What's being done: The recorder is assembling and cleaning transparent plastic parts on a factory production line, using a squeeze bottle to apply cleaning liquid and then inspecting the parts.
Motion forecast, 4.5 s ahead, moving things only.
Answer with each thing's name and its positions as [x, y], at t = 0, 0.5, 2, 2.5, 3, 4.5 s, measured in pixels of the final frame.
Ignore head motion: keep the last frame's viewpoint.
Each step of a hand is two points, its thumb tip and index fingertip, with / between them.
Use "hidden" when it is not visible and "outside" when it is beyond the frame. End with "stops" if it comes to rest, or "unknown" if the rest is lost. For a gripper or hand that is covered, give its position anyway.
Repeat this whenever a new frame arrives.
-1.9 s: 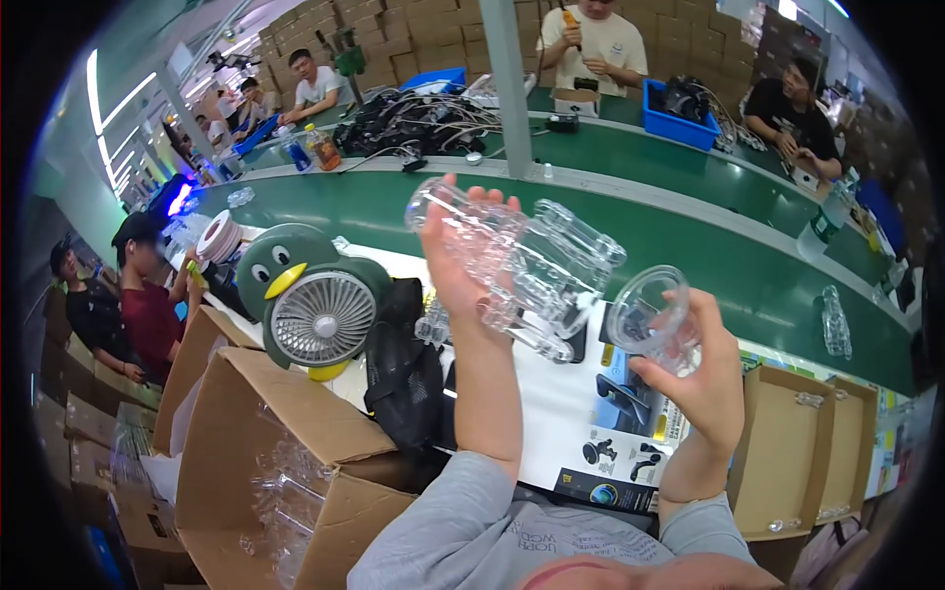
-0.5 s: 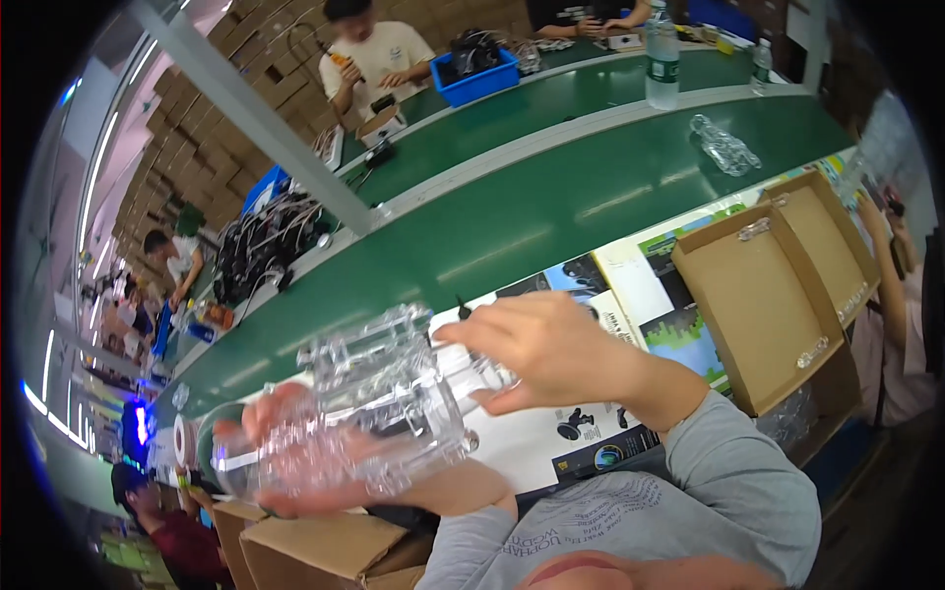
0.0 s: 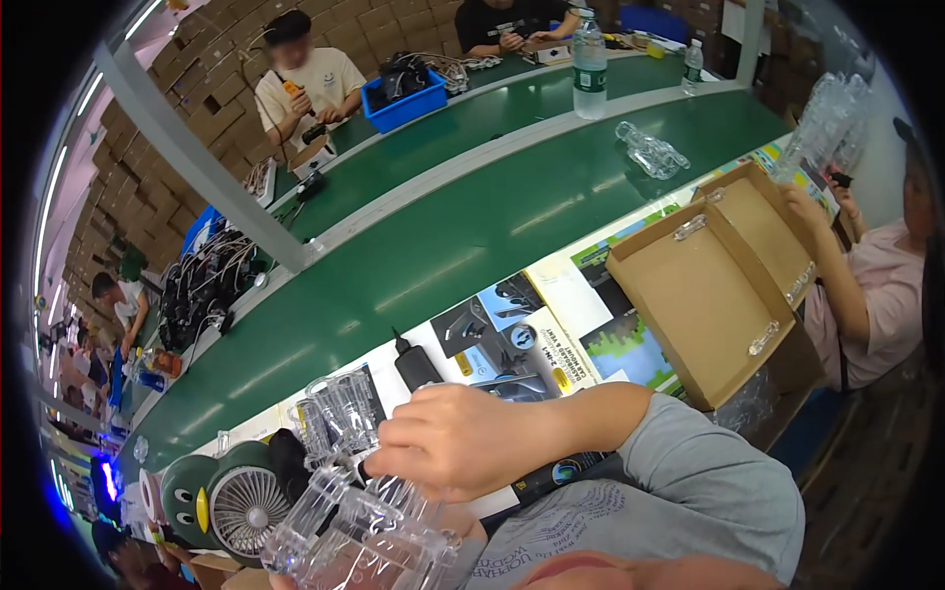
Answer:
clear plastic robot-shaped body: [362, 543] [359, 520] [404, 435] [369, 257] [379, 264] [360, 295]
clear plastic legs with round flange: [406, 494] [507, 466] hidden [457, 205] [440, 216] [408, 266]
left hand: outside/[228, 567] [275, 559]/[223, 505] [430, 383]/[350, 359] [263, 430]/[200, 387] [207, 483]/[187, 449] [355, 358]/[342, 362]
right hand: [425, 479]/[388, 464] [409, 474]/[380, 464] [382, 430]/[340, 336] [424, 229]/[435, 207] [427, 218]/[425, 220] [433, 370]/[407, 379]

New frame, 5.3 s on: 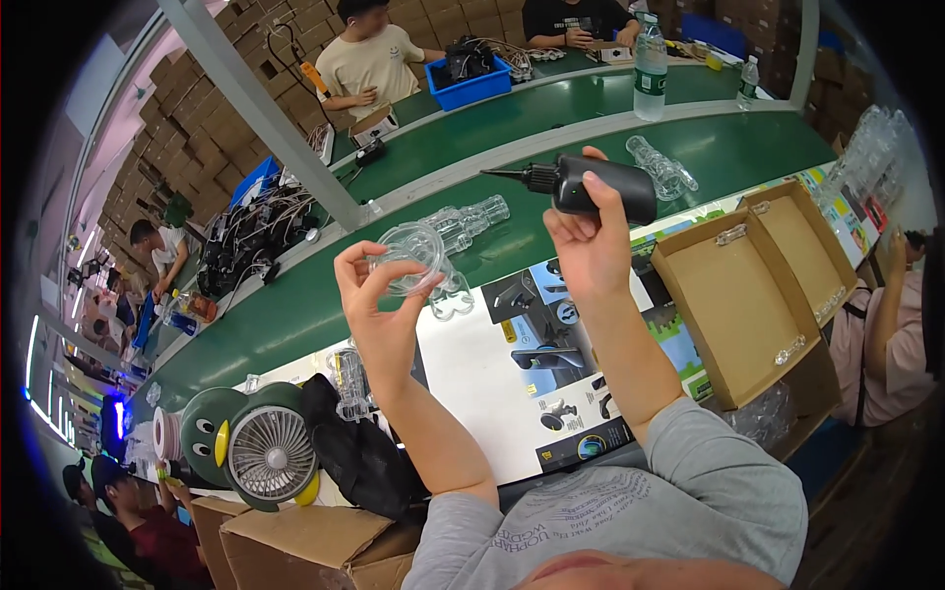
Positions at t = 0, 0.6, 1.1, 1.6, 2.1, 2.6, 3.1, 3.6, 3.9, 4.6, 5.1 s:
black squeeze bottle: [594, 189] [580, 190] [579, 194] [574, 202] [532, 221] [551, 236] [550, 236] [550, 232] [552, 227] [561, 220] [573, 213]
clear plastic legs with round flange: [422, 268] [398, 274] [410, 266] [399, 276] [405, 270] [413, 268] [418, 272] [418, 275] [417, 280] [416, 287] [422, 286]
left hand: [434, 279]/[416, 272] [352, 257]/[357, 235] [384, 268]/[370, 220] [427, 274]/[389, 229] [439, 275]/[407, 242] [450, 271]/[413, 239] [451, 273]/[413, 240] [452, 276]/[411, 241] [454, 281]/[412, 240] [450, 286]/[418, 246] [449, 300]/[414, 260]
right hand: [585, 177]/[579, 152] [567, 184]/[567, 153] [566, 189]/[558, 155] [584, 188]/[548, 167] [511, 245]/[512, 219] [532, 243]/[531, 200] [534, 243]/[531, 204] [535, 234]/[523, 202] [539, 227]/[525, 198] [548, 215]/[539, 187] [563, 205]/[553, 178]

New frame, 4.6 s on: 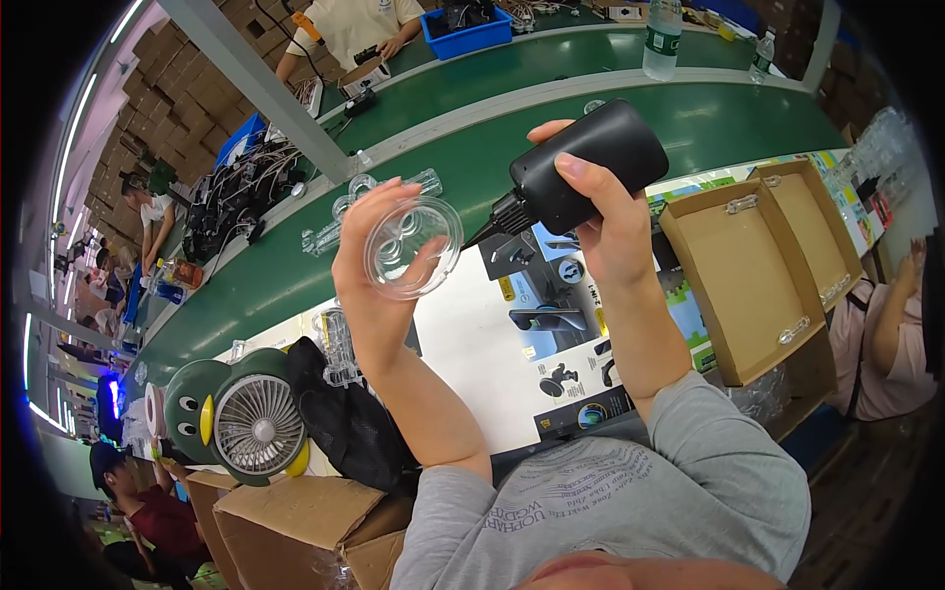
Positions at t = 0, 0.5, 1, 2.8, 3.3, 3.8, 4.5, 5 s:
black squeeze bottle: [585, 168] [598, 162] [600, 159] [606, 167] [608, 168] [607, 171] [600, 193] [598, 193]
clear plastic legs with round flange: [408, 242] [415, 241] [416, 236] [418, 265] [424, 277] [433, 303] [448, 343] [453, 347]
left hand: [447, 240]/[411, 194] [446, 257]/[406, 211] [434, 267]/[389, 205] [395, 272]/[398, 219] [399, 281]/[409, 228] [406, 304]/[429, 254] [421, 339]/[462, 296] [428, 344]/[463, 302]
right hand: [567, 162]/[555, 132] [585, 152]/[571, 122] [587, 151]/[573, 121] [597, 157]/[578, 124] [599, 156]/[580, 123] [594, 170]/[569, 134] [577, 213]/[558, 159] [574, 215]/[557, 160]

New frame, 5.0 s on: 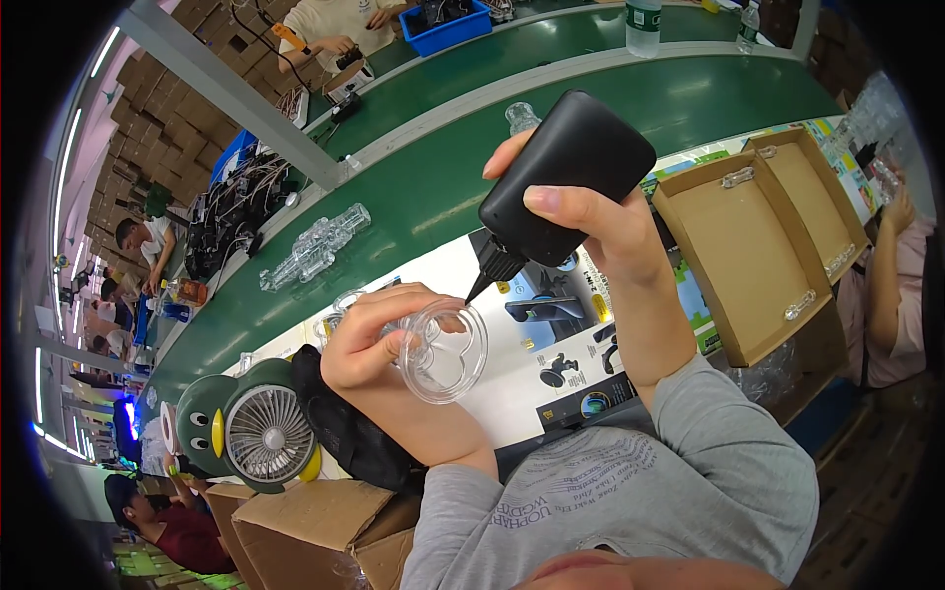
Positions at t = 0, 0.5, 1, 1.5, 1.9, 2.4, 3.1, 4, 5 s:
black squeeze bottle: [564, 181] [563, 182] [562, 184] [560, 188] [562, 193] [551, 200] [428, 270] [408, 311] [408, 311]
clear plastic legs with round flange: [439, 348] [445, 351] [453, 349] [460, 346] [466, 341] [468, 340] [321, 246] [485, 157] [439, 186]
clear plastic robot-shaped body: [521, 121] [521, 121] [521, 121] [521, 121] [521, 121] [521, 121] [521, 121] [521, 121] [364, 154]
left hand: [412, 347]/[446, 302] [421, 341]/[459, 310] [435, 340]/[467, 312] [446, 336]/[471, 308] [455, 332]/[474, 311] [453, 324]/[471, 306] [298, 246]/[283, 227] [386, 200]/[358, 179] [336, 207]/[329, 193]
right hand: [539, 206]/[520, 151] [540, 208]/[517, 156] [538, 212]/[519, 154] [536, 216]/[517, 153] [535, 223]/[512, 161] [531, 231]/[501, 174] [443, 257]/[413, 251] [494, 162]/[486, 164] [436, 212]/[434, 183]

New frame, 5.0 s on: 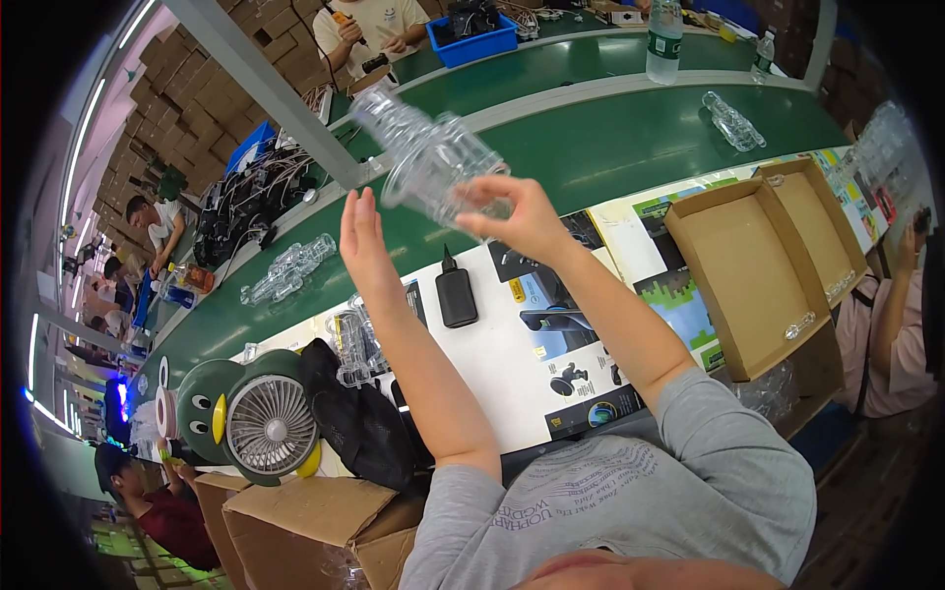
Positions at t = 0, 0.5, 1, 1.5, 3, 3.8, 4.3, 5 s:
clear plastic legs with round flange: [470, 192] [449, 260] [456, 280] [453, 305] [446, 304] [465, 298] [467, 372] [458, 349]
clear plastic robot-shaped body: [421, 147] [320, 264] [319, 312] [320, 317] [318, 322] [319, 347] [366, 453] [323, 436]
left hand: [365, 202]/[357, 190] [272, 272]/[295, 242] [248, 355]/[250, 289] [243, 368]/[239, 295] [247, 380]/[239, 309] [227, 417]/[223, 328] [312, 436]/[269, 436] [241, 499]/[202, 428]
right hand: [465, 216]/[464, 188] [473, 290]/[445, 246] [500, 270]/[474, 248] [483, 294]/[459, 275] [481, 294]/[450, 270] [483, 331]/[448, 277] [468, 363]/[436, 353] [468, 342]/[430, 330]

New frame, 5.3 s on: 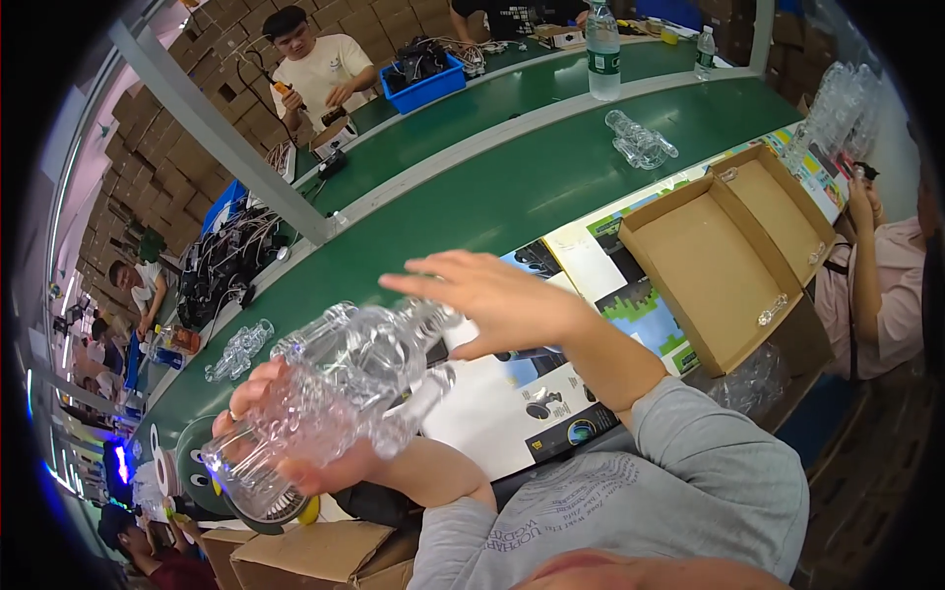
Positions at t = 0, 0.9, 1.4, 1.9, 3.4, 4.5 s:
black squeeze bottle: [423, 334] [423, 334] [423, 334] [423, 334] [478, 170] [529, 231]
clear plastic legs with round flange: [421, 324] [492, 190] [469, 203] stops
clear plastic robot-shaped body: [325, 395] [429, 221] [419, 237] stops
clear plastic legs with round flange: [351, 377] [351, 377] [351, 377] [356, 355] [309, 304] [373, 288]
left hand: [280, 479]/[219, 402] [242, 520]/[222, 504] [257, 550]/[250, 556] [228, 421]/[222, 401] [352, 299]/[308, 273] [412, 284]/[370, 253]
right hand: [463, 344]/[397, 277] [456, 216]/[421, 199] [419, 256]/[392, 231] [344, 323]/[349, 312] [480, 182]/[474, 143] [509, 234]/[516, 178]

